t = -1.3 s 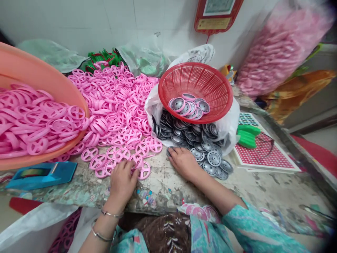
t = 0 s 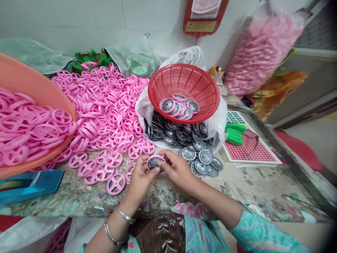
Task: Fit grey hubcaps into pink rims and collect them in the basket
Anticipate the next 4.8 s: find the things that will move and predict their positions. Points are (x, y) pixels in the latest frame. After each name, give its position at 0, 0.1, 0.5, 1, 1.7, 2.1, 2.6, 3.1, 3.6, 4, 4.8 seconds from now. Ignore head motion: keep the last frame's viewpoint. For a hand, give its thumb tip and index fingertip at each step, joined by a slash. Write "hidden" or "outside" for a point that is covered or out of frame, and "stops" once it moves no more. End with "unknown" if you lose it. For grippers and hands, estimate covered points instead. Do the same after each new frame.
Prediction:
pink rim: (156, 164) (155, 164) (180, 97) (191, 97) stops
grey hubcap: (156, 164) (155, 165) (180, 97) (191, 96) stops
pink rim: (131, 173) (131, 173) (135, 172) (138, 171) (154, 167) (157, 168) (174, 112) hidden hidden hidden hidden
grey hubcap: hidden hidden hidden (197, 138) (156, 167) (157, 168) (175, 111) hidden hidden hidden hidden
pink rim: (116, 184) (116, 184) (116, 184) (116, 184) (116, 184) (116, 184) (116, 184) (123, 179) (140, 174) (154, 175) (153, 178)
grey hubcap: hidden hidden hidden hidden hidden hidden hidden (187, 153) (185, 152) (167, 162) (155, 180)
left hand: (160, 168)/(151, 159) (159, 169)/(151, 160) (143, 169)/(143, 161) (141, 177)/(141, 173) (149, 169)/(149, 167) (154, 170)/(150, 165) (143, 170)/(141, 162) (130, 186)/(128, 183) (140, 183)/(143, 178) (152, 184)/(156, 181) (153, 185)/(152, 176)
right hand: (160, 162)/(156, 157) (158, 164)/(155, 159) (191, 112)/(195, 97) (196, 142)/(197, 136) (161, 165)/(160, 163) (160, 167)/(159, 159) (184, 121)/(183, 108) (188, 157)/(188, 151) (184, 155)/(184, 153) (169, 157)/(168, 156) (156, 180)/(155, 175)

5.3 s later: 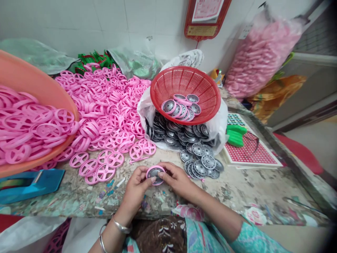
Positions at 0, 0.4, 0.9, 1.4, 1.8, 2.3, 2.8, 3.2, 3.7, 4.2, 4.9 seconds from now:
pink rim: hidden (150, 148) (150, 148) (150, 148) (151, 156) (151, 157) (152, 156) (152, 155) (158, 160) (165, 159) (184, 97)
grey hubcap: hidden hidden hidden hidden hidden (168, 149) (168, 155) (168, 158) (169, 156) (165, 161) (184, 95)
left hand: (155, 177)/(150, 172) (159, 181)/(150, 168) (154, 177)/(155, 173) (145, 159)/(142, 147) (152, 171)/(154, 162) (150, 168)/(153, 161) (151, 166)/(151, 160) (150, 165)/(153, 165) (153, 159)/(154, 159) (161, 160)/(158, 154) (148, 165)/(151, 160)
right hand: (159, 174)/(155, 167) (160, 174)/(156, 168) (185, 154)/(181, 150) (179, 164)/(185, 150) (169, 163)/(168, 155) (168, 154)/(169, 144) (170, 154)/(170, 149) (168, 158)/(169, 153) (170, 154)/(172, 150) (167, 160)/(165, 149) (188, 124)/(190, 109)

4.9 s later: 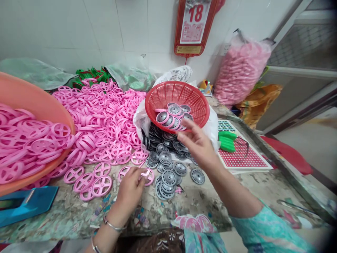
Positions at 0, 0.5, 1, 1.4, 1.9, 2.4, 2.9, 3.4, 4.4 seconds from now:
pink rim: (147, 177) (148, 176) (152, 172) (159, 167) (165, 148) hidden hidden hidden hidden
grey hubcap: (169, 178) (169, 177) (167, 167) (160, 169) (166, 148) hidden hidden hidden hidden
pink rim: (125, 174) (125, 174) (125, 174) (125, 174) (125, 174) (130, 174) (132, 177) (149, 177) (161, 172)
grey hubcap: hidden hidden hidden hidden (168, 185) (167, 183) (169, 183) (159, 175) (162, 174)
left hand: (145, 176)/(148, 171) (146, 178)/(145, 168) (154, 173)/(150, 168) (157, 167)/(156, 163) (155, 166)/(150, 156) (133, 177)/(134, 181) (135, 176)/(133, 169) (146, 165)/(150, 162) (159, 166)/(163, 165)
right hand: (180, 135)/(181, 121) (167, 184)/(165, 173) (172, 163)/(169, 163) (165, 164)/(165, 157) (168, 144)/(167, 139) (166, 188)/(163, 178) (169, 185)/(166, 177) (162, 170)/(164, 169) (163, 169)/(162, 163)

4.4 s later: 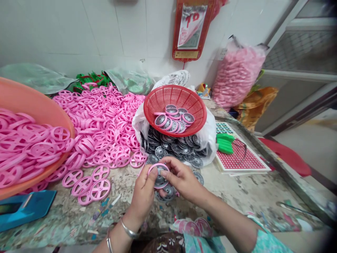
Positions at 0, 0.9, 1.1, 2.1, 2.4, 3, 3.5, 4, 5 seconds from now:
pink rim: (138, 160) (139, 161) (144, 168) (150, 179) (152, 178) (158, 169) (169, 123) hidden hidden
grey hubcap: hidden (165, 190) (167, 189) (158, 178) (158, 174) (158, 170) (170, 123) hidden hidden
pink rim: hidden hidden hidden (140, 167) (140, 167) (140, 167) (141, 167) (145, 168) (155, 165)
grey hubcap: hidden hidden hidden hidden hidden hidden (169, 162) (167, 163) (156, 165)
left hand: (157, 169)/(161, 168) (137, 171)/(139, 172) (142, 177)/(143, 179) (149, 172)/(150, 166) (151, 170)/(152, 166) (156, 165)/(158, 162) (142, 164)/(140, 157) (148, 172)/(144, 160) (151, 166)/(151, 162)
right hand: (160, 171)/(159, 165) (168, 198)/(163, 184) (169, 189)/(164, 183) (164, 190)/(157, 189) (167, 179)/(162, 168) (161, 166)/(159, 162) (179, 131)/(180, 121) (167, 166)/(167, 160) (159, 162)/(164, 160)

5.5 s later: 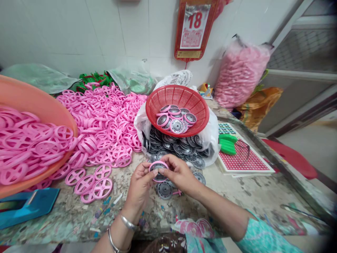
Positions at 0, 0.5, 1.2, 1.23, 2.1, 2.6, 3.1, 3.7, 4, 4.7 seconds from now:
pink rim: (123, 160) (123, 160) (126, 161) (126, 161) (149, 164) (154, 165) (160, 165) (165, 152) hidden hidden
grey hubcap: hidden hidden hidden hidden (171, 169) (167, 171) (161, 165) (166, 152) hidden hidden
pink rim: hidden hidden hidden hidden hidden hidden hidden (118, 159) (118, 159) (146, 167)
left hand: (158, 170)/(153, 167) (161, 167)/(157, 165) (125, 162)/(125, 153) (125, 162)/(125, 154) (147, 165)/(146, 161) (150, 166)/(150, 162) (157, 168)/(155, 163) (154, 166)/(152, 160) (125, 158)/(120, 150) (145, 164)/(142, 166)
right hand: (159, 170)/(160, 166) (163, 165)/(163, 165) (171, 131)/(167, 128) (170, 129)/(166, 126) (167, 134)/(163, 133) (175, 170)/(169, 163) (164, 160)/(165, 158) (167, 148)/(167, 145) (175, 144)/(171, 136) (172, 168)/(166, 162)

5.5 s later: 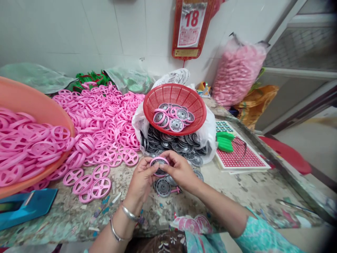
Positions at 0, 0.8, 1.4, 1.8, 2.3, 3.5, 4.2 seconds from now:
pink rim: (160, 166) (171, 111) (171, 111) (171, 111) hidden hidden hidden
grey hubcap: (160, 167) (171, 110) (171, 110) (171, 110) hidden hidden hidden
pink rim: (131, 158) (132, 158) (157, 162) (158, 162) (172, 112) stops
grey hubcap: hidden (162, 168) (158, 158) (158, 163) (172, 111) stops
pink rim: hidden hidden hidden (101, 188) (101, 188) (148, 184) (150, 168)
left hand: (160, 164)/(155, 162) (133, 159)/(129, 152) (155, 159)/(153, 156) (155, 160)/(152, 157) (141, 169)/(140, 159) (144, 186)/(143, 173) (148, 163)/(150, 160)
right hand: (161, 166)/(159, 160) (161, 174)/(161, 164) (163, 155)/(163, 156) (159, 162)/(159, 157) (181, 126)/(187, 113) (157, 157)/(157, 154) (167, 157)/(167, 151)

